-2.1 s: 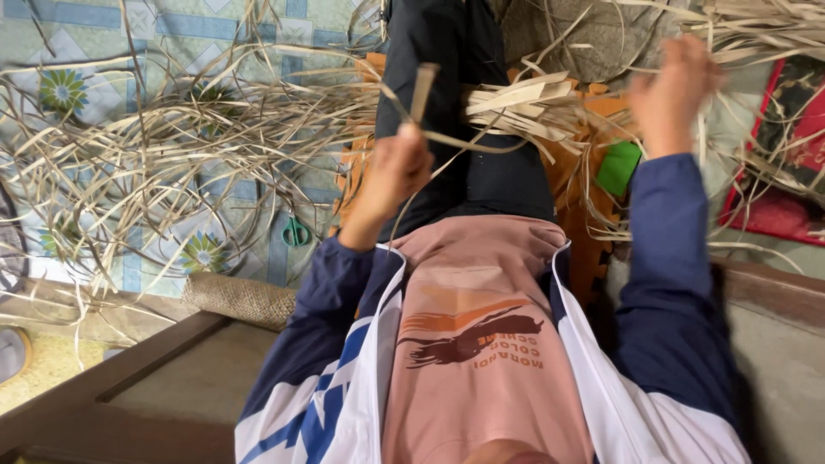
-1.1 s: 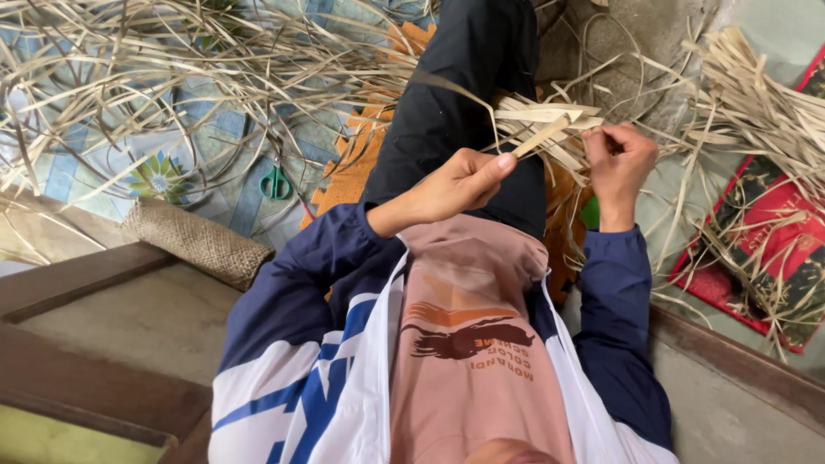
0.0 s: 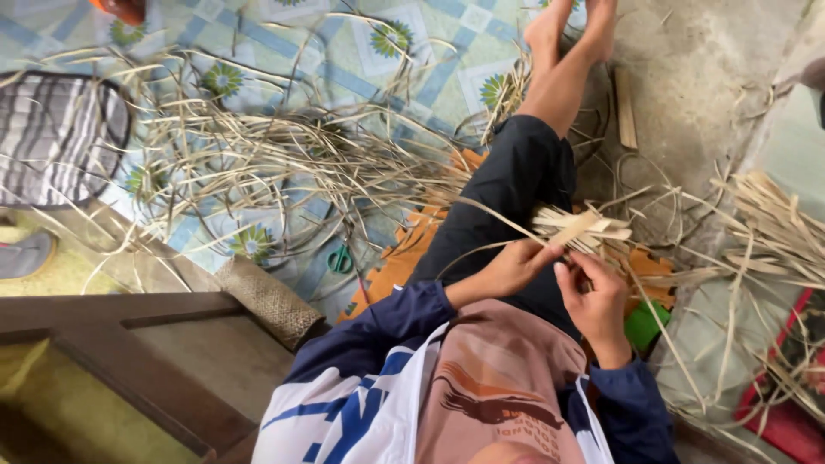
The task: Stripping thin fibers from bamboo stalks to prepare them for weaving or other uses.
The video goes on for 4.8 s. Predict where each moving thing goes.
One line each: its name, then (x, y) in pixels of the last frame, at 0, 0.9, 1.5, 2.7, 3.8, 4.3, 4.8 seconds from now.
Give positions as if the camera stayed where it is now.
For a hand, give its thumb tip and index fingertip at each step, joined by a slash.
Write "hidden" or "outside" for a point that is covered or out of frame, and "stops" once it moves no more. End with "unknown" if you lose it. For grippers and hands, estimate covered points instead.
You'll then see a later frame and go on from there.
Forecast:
flat bamboo scraper stick: (567, 235) (486, 198) (554, 258) (517, 230) (545, 263) (411, 201) (530, 247)
long thin bamboo strip: (528, 233) (647, 309) (526, 266) (566, 257) (515, 263) (532, 263) (501, 262)
left hand: (559, 249)/(542, 272) (466, 244)/(455, 252) (539, 265)/(522, 291) (502, 253)/(494, 285) (537, 281)/(523, 300) (408, 207)/(419, 231) (516, 269)/(507, 285)
right hand: (562, 264)/(564, 256) (696, 295)/(698, 296) (554, 294)/(553, 296) (618, 285)/(617, 287) (537, 290)/(537, 295) (649, 304)/(648, 309) (528, 286)/(525, 290)

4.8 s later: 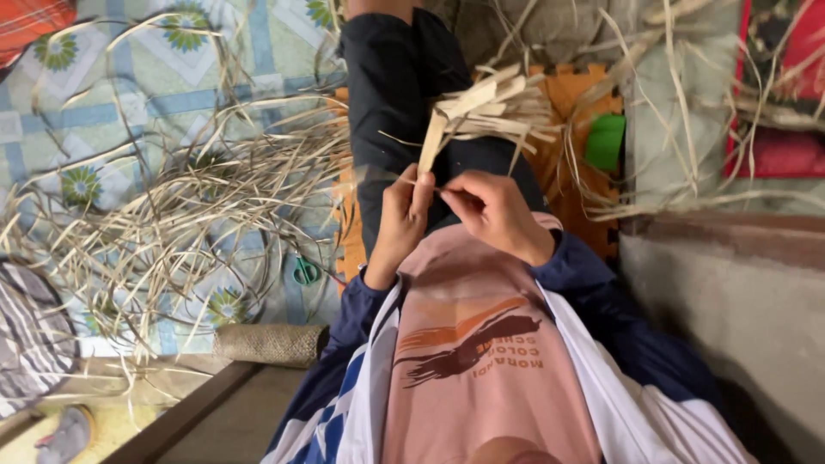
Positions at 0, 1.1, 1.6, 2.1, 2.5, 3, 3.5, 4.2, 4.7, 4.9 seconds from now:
flat bamboo scraper stick: (431, 146) (436, 168) (218, 182) (335, 168) (454, 141) (458, 154) (333, 182) (302, 164) (408, 169) (364, 161)
long thin bamboo strip: (410, 182) (460, 170) (487, 54) (520, 17) (426, 167) (408, 182) (415, 186) (647, 187) (472, 163) (439, 149)
left hand: (431, 178)/(435, 196) (427, 188)/(432, 221) (211, 193)/(253, 205) (323, 170)/(342, 187) (456, 166)/(461, 194) (462, 177)/(462, 198) (324, 221)/(350, 208) (312, 188)/(328, 205) (417, 202)/(411, 196) (388, 187)/(388, 186)
right hand: (448, 189)/(448, 195) (504, 146)/(502, 152) (620, 98)/(606, 106) (584, 113)/(586, 106) (469, 182)/(462, 174) (466, 186)/(464, 188) (615, 95)/(612, 102) outside (529, 154)/(518, 130) (546, 149)/(553, 150)

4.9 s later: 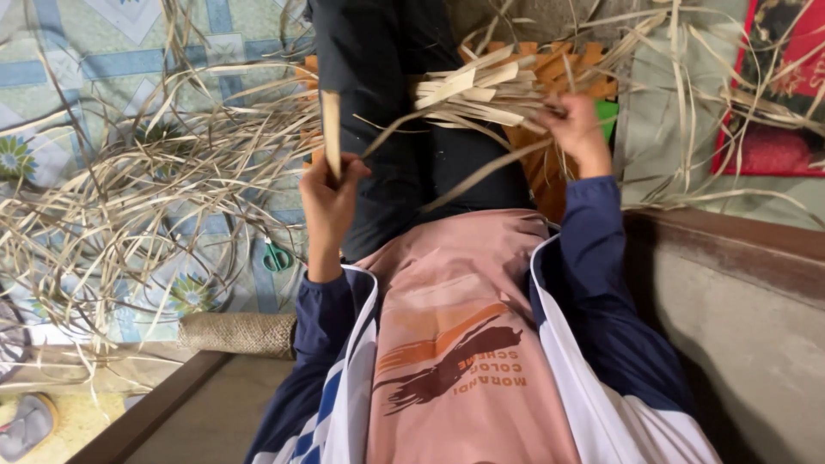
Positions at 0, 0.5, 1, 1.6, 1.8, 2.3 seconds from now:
flat bamboo scraper stick: (333, 135) (404, 115) (261, 109) (479, 106) (489, 107) (154, 269)
long thin bamboo strip: (419, 116) (581, 218) (469, 134) (491, 129) (459, 127) (552, 134)
left hand: (361, 165)/(361, 164) (415, 157)/(421, 166) (298, 139)/(300, 141) (478, 138)/(466, 146) (480, 137)/(474, 165) (204, 232)/(223, 248)
right hand: (538, 113)/(546, 114) (643, 132)/(649, 74) (579, 140)/(582, 151) (493, 131)/(491, 138) (501, 134)/(502, 145) (629, 104)/(629, 111)

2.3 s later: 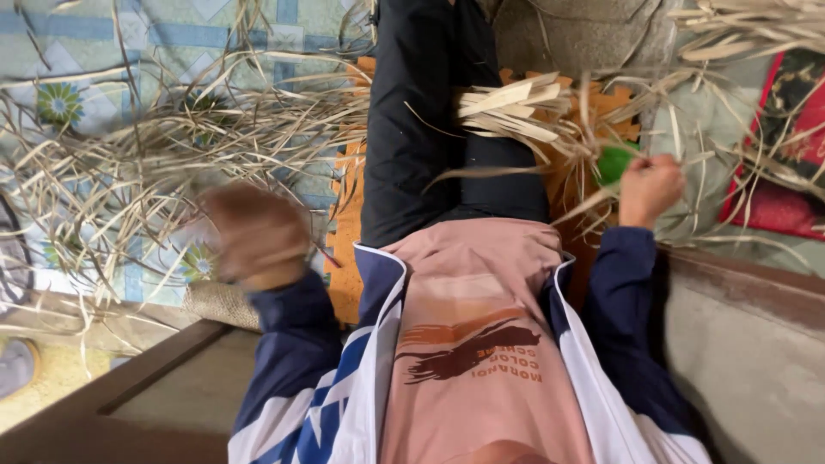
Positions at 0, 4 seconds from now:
left hand: (248, 196)/(259, 216) (67, 169)/(96, 142)
right hand: (642, 158)/(641, 164) (691, 66)/(702, 76)

